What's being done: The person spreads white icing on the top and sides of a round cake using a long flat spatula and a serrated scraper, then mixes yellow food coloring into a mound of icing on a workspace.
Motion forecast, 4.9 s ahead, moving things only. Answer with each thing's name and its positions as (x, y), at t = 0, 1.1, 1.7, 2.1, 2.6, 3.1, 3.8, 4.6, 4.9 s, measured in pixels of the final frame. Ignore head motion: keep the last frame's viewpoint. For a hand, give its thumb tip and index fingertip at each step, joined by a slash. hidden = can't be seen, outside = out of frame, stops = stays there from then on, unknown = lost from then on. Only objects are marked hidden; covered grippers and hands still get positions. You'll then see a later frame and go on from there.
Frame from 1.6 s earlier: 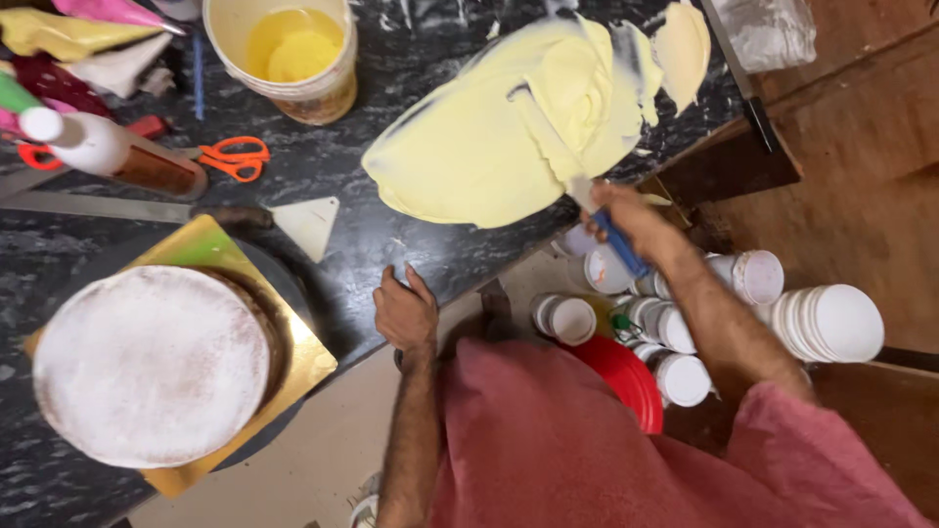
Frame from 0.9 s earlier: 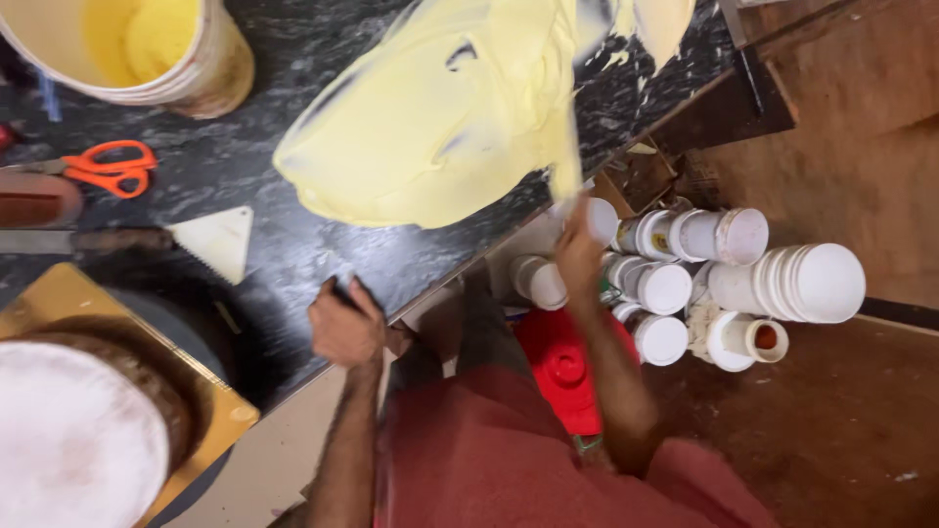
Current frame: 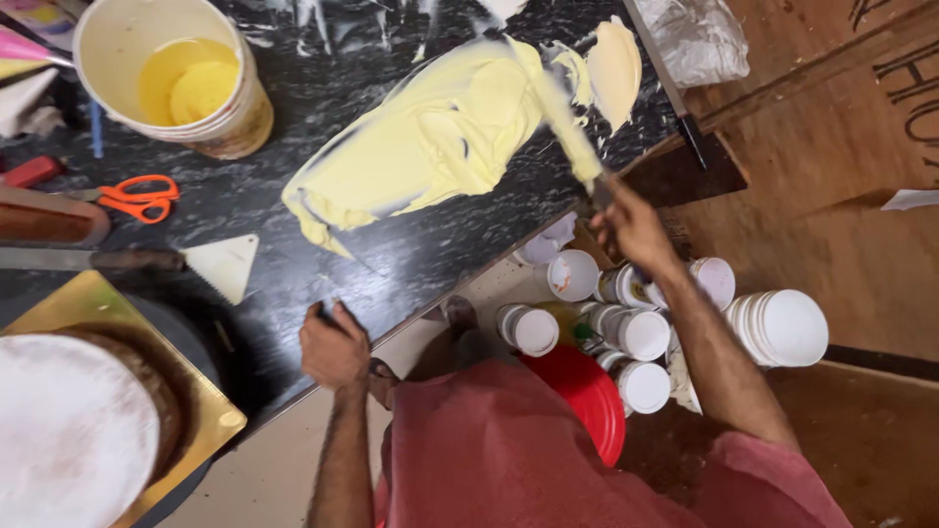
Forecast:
long flat icing spatula with blue handle: (584, 161) (499, 186) (505, 206) (499, 254) (394, 278) (558, 179) (379, 238) (505, 192) (492, 187)
left hand: (338, 305)/(314, 305) (327, 297)/(305, 297) (319, 299)/(295, 301) (317, 300)/(293, 303) (312, 304)/(292, 303) (321, 294)/(300, 294) (313, 312)/(293, 310) (301, 308)/(282, 309) (298, 308)/(279, 310)
right hand: (611, 211)/(604, 185) (513, 220)/(513, 204) (507, 248)/(499, 216) (549, 286)/(528, 260) (423, 298)/(417, 262) (572, 222)/(559, 182) (419, 251)/(402, 221) (503, 233)/(505, 221) (517, 231)/(502, 201)

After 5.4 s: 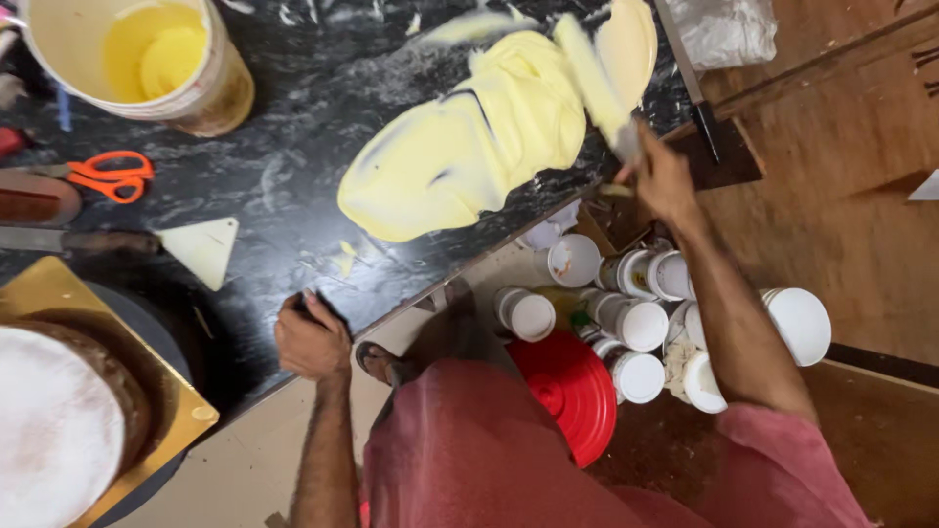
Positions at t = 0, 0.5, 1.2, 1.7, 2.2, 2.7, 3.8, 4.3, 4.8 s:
long flat icing spatula with blue handle: (619, 129) (379, 247) (609, 97) (519, 154) (514, 197) (540, 140) (520, 190) (406, 227) (528, 129)
left hand: (311, 294)/(295, 299) (315, 303)/(292, 307) (311, 289)/(290, 297) (305, 294)/(286, 304) (302, 289)/(282, 297) (304, 290)/(284, 295) (302, 310)/(285, 315) (286, 309)/(271, 309) (289, 296)/(269, 299)
right hand: (631, 165)/(628, 130) (417, 277)/(408, 241) (612, 143)/(608, 118) (549, 194)/(529, 161) (539, 219)/(518, 199) (525, 187)/(522, 173) (536, 219)/(532, 189) (449, 263)/(431, 226) (532, 183)/(532, 145)

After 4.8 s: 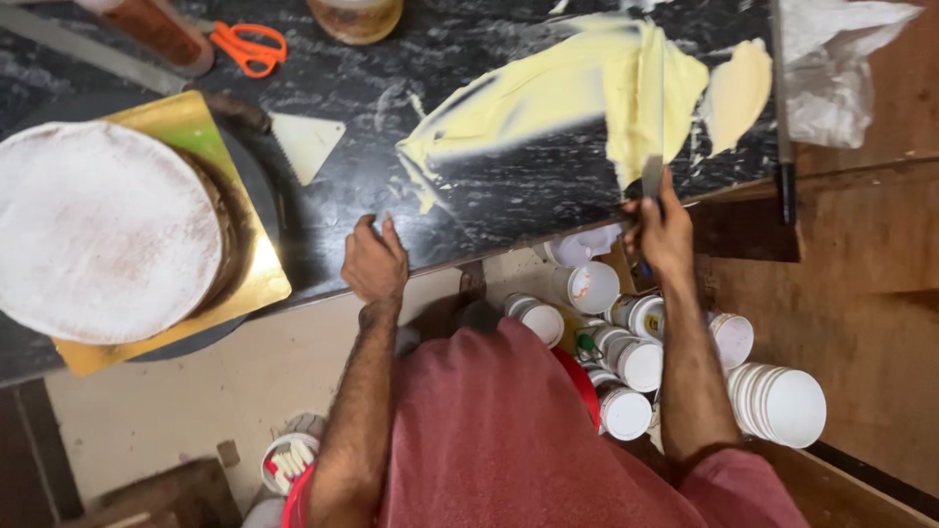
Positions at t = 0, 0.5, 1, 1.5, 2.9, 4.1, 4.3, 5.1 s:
long flat icing spatula with blue handle: (651, 154) (482, 236) (657, 170) (523, 187) (469, 269) (663, 192) (523, 203) (560, 179)
round cake on gold board and turntable: (111, 232) (111, 232) (111, 232) (111, 232) (111, 232) (125, 213) (126, 214) (96, 265)
left hand: (386, 219)/(367, 215) (369, 226)/(353, 219) (365, 222)/(346, 217) (373, 224)/(356, 221) (208, 349)/(219, 333) (101, 333)/(77, 309) (115, 338)/(94, 315) (100, 377)/(78, 364)
right hand: (634, 204)/(649, 169) (513, 268)/(510, 234) (651, 210)/(661, 179) (544, 251)/(540, 215) (526, 286)/(518, 260) (649, 221)/(673, 196) (540, 252)/(549, 222) (578, 224)/(582, 192)

